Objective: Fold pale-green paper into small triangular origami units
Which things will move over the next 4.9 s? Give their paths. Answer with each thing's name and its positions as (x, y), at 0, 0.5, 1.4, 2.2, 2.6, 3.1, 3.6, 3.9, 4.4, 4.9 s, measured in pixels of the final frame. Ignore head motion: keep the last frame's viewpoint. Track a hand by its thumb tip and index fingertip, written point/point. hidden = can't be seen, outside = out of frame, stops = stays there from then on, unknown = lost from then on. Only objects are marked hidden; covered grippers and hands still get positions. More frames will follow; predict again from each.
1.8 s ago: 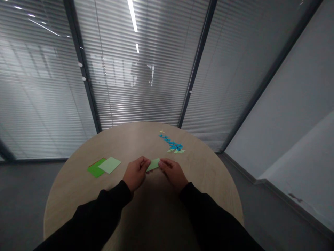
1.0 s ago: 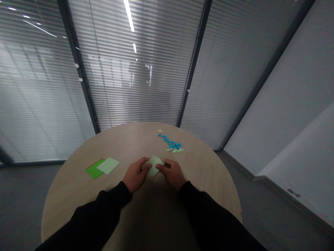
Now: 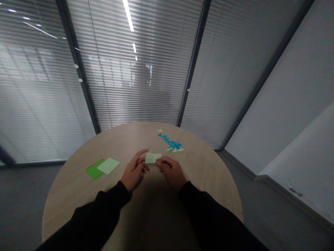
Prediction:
pale-green origami paper: (152, 158) (154, 163) (154, 166) (151, 168) (151, 168) (150, 171) (150, 170) (150, 170) (154, 165) (152, 169)
left hand: (147, 161)/(148, 151) (153, 165)/(151, 157) (153, 166)/(153, 161) (151, 162)/(149, 158) (152, 161)/(151, 164) (150, 160)/(150, 165) (149, 160)/(149, 164) (149, 161)/(149, 166) (150, 162)/(149, 170) (150, 164)/(149, 170)
right hand: (158, 163)/(156, 162) (157, 164)/(163, 164) (157, 165)/(158, 158) (154, 167)/(155, 169) (155, 165)/(156, 167) (153, 165)/(155, 169) (153, 165)/(155, 170) (153, 165)/(155, 170) (158, 161)/(160, 166) (152, 165)/(153, 167)

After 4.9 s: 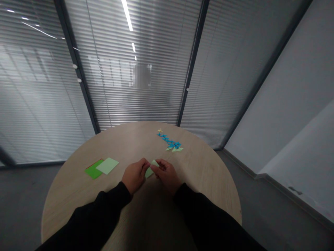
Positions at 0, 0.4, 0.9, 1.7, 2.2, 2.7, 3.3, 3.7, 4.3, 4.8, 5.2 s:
pale-green origami paper: (151, 169) (155, 169) (156, 167) (155, 163) (156, 163) (158, 165) (156, 165) (152, 164) (148, 162) (148, 162) (153, 157)
left hand: (149, 164)/(148, 169) (152, 166)/(151, 173) (150, 165)/(149, 172) (152, 167)/(150, 159) (155, 169)/(155, 160) (151, 173)/(157, 159) (150, 164)/(152, 166) (148, 161)/(149, 156) (141, 158)/(144, 159) (143, 157)/(144, 158) (148, 161)/(148, 160)
right hand: (152, 165)/(152, 167) (157, 161)/(158, 166) (162, 158)/(161, 162) (156, 162)/(157, 168) (155, 163)/(157, 167) (154, 164)/(158, 170) (155, 163)/(158, 170) (160, 162)/(159, 158) (153, 170)/(151, 167) (153, 170)/(151, 164) (159, 160)/(159, 162)

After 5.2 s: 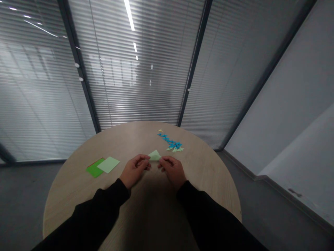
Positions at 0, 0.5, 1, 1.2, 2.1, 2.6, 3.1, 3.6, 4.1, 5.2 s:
pale-green origami paper: (154, 156) (156, 160) (154, 164) (155, 161) (156, 161) (159, 159) (158, 161) (156, 162) (153, 163) (155, 167)
left hand: (149, 161)/(149, 160) (150, 163)/(149, 159) (149, 160)/(145, 156) (151, 162)/(149, 161) (152, 163)/(154, 161) (154, 166)/(157, 158) (154, 165)/(157, 161) (152, 163)/(155, 162) (152, 162)/(151, 162) (155, 163)/(154, 165)
right hand: (159, 159)/(159, 161) (156, 164)/(156, 160) (154, 166)/(159, 169) (156, 164)/(159, 167) (157, 162)/(161, 166) (158, 161)/(159, 164) (157, 163)/(157, 165) (157, 163)/(159, 154) (156, 163)/(156, 163) (157, 161)/(157, 163)

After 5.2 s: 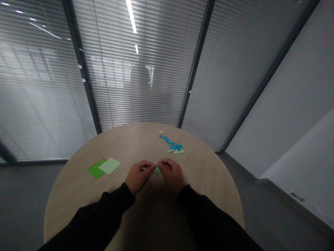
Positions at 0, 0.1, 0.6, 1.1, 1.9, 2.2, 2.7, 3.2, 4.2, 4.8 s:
pale-green origami paper: (156, 169) (157, 170) (151, 158) (154, 160) (154, 162) (154, 163) (153, 162) (154, 164) (154, 167) (153, 165)
left hand: (156, 165)/(155, 167) (156, 166)/(155, 169) (151, 161)/(149, 163) (153, 163)/(152, 165) (156, 167)/(155, 167) (156, 167)/(156, 168) (154, 166)/(155, 168) (155, 166)/(155, 169) (153, 164)/(153, 165) (153, 162)/(152, 164)
right hand: (158, 163)/(158, 165) (158, 163)/(158, 165) (156, 167)/(158, 158) (156, 167)/(154, 165) (157, 167)/(158, 166) (155, 168)/(157, 165) (156, 167)/(156, 167) (157, 166)/(159, 163) (156, 167)/(157, 168) (155, 168)/(155, 171)

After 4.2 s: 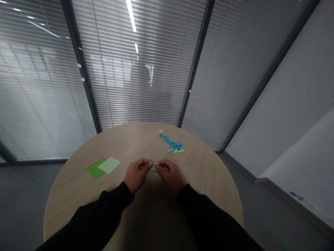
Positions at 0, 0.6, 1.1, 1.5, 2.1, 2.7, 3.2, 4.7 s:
left hand: (153, 163)/(153, 164) (153, 161)/(152, 163) (155, 164)/(153, 168) (153, 163)/(152, 167) (154, 166)/(151, 173) (154, 165)/(154, 168) (155, 166)/(153, 169) (154, 164)/(153, 166)

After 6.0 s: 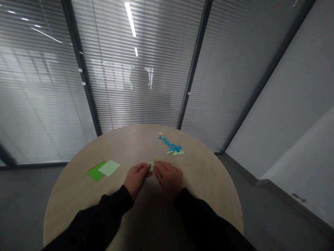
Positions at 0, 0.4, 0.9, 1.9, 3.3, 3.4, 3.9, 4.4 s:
right hand: (155, 168)/(152, 164) (156, 168)/(155, 166) (156, 169)/(154, 168) (157, 171)/(153, 170) (156, 167)/(158, 165) (156, 167)/(157, 165) (154, 168)/(154, 167) (156, 167)/(160, 164)

